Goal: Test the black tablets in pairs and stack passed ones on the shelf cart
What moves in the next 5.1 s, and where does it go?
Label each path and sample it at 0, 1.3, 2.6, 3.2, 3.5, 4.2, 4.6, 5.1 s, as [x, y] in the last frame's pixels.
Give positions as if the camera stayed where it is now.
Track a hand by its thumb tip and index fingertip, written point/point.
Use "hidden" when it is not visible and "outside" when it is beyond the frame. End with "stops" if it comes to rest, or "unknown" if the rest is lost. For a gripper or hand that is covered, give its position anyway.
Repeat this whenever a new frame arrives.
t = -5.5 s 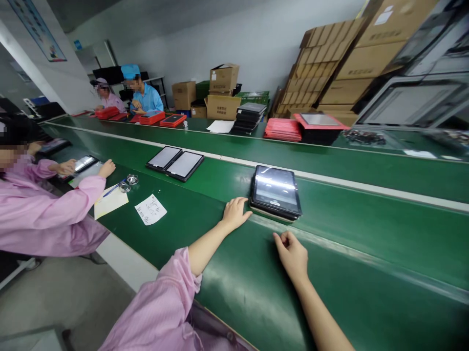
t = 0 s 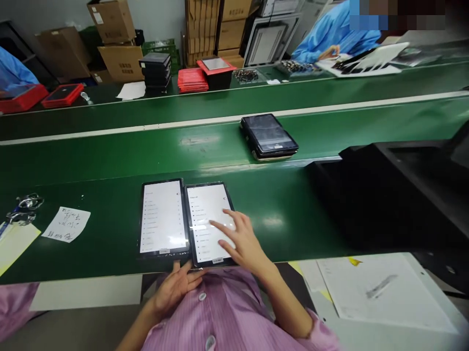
black tablet: [163, 216] [164, 216] [164, 216] [159, 227] stops
left hand: [184, 267]/[197, 259] [150, 241]/[138, 223] [148, 209]/[142, 190] [173, 183]/[178, 185] [173, 187]/[178, 185] [173, 185]/[179, 186] [173, 189]/[179, 185] [165, 187]/[168, 178]
right hand: [217, 238]/[211, 222] [214, 246]/[207, 231] [221, 234]/[218, 220] [221, 195]/[216, 183] [224, 187]/[214, 186] [239, 180]/[222, 185] [231, 184]/[218, 189] [231, 184]/[218, 187]

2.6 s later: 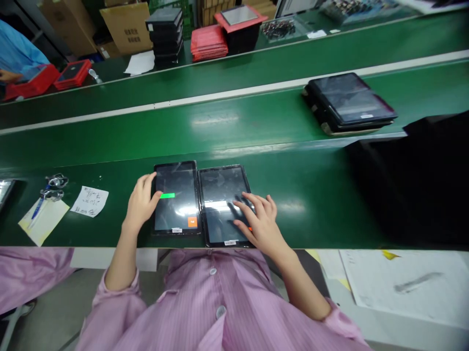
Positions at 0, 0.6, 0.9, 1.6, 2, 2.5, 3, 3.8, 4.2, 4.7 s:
black tablet: [177, 198] [172, 208] stops
left hand: [161, 190]/[155, 172] [186, 166]/[190, 168] [185, 170]/[191, 167] [186, 167]/[191, 169] [185, 172]/[191, 167] [177, 170]/[181, 160] [180, 167]/[182, 166] [184, 170]/[181, 169] [182, 165]/[181, 166] [202, 193]/[198, 186]
right hand: [235, 218]/[233, 203] [237, 178]/[232, 165] [241, 169]/[230, 168] [260, 162]/[239, 168] [250, 166]/[234, 172] [251, 166]/[234, 170] [250, 166]/[234, 170] [261, 159]/[242, 161] [259, 158]/[242, 159] [245, 160]/[244, 171]

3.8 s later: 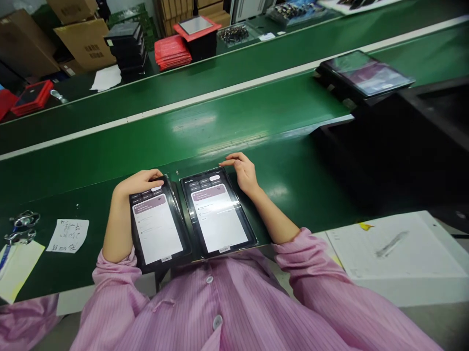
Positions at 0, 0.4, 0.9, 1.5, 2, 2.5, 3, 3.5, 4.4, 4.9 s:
left hand: [165, 183]/[163, 181] [162, 179]/[163, 178] [186, 205]/[182, 197] [179, 204]/[178, 194] [162, 199]/[162, 167] [164, 214]/[170, 176] [161, 212]/[172, 187] [159, 210]/[173, 193] [160, 210]/[164, 175] [161, 210]/[160, 185]
right hand: [236, 160]/[220, 165] [235, 159]/[220, 162] [224, 162]/[224, 173] [205, 175]/[218, 169] [216, 190]/[215, 156] [224, 201]/[229, 173] [234, 191]/[232, 184] [233, 192]/[232, 185] [234, 192]/[234, 177] [215, 247]/[202, 234]

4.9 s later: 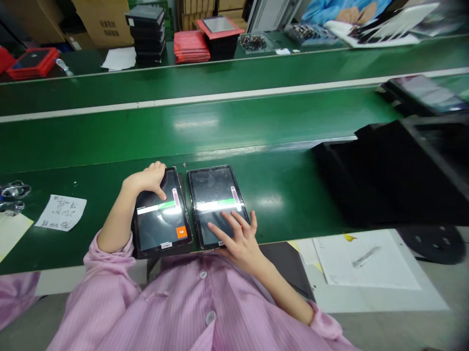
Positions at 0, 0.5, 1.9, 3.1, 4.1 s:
black tablet: [160, 213] [160, 212] [161, 208] [159, 201] [159, 201]
left hand: [164, 199]/[166, 174] [164, 198]/[166, 175] [158, 251]/[130, 217] [153, 239]/[134, 248] [168, 184]/[169, 172]
right hand: [215, 241]/[207, 225] [182, 248]/[168, 242] [264, 215]/[262, 197] [212, 241]/[209, 243] [242, 173]/[238, 167]

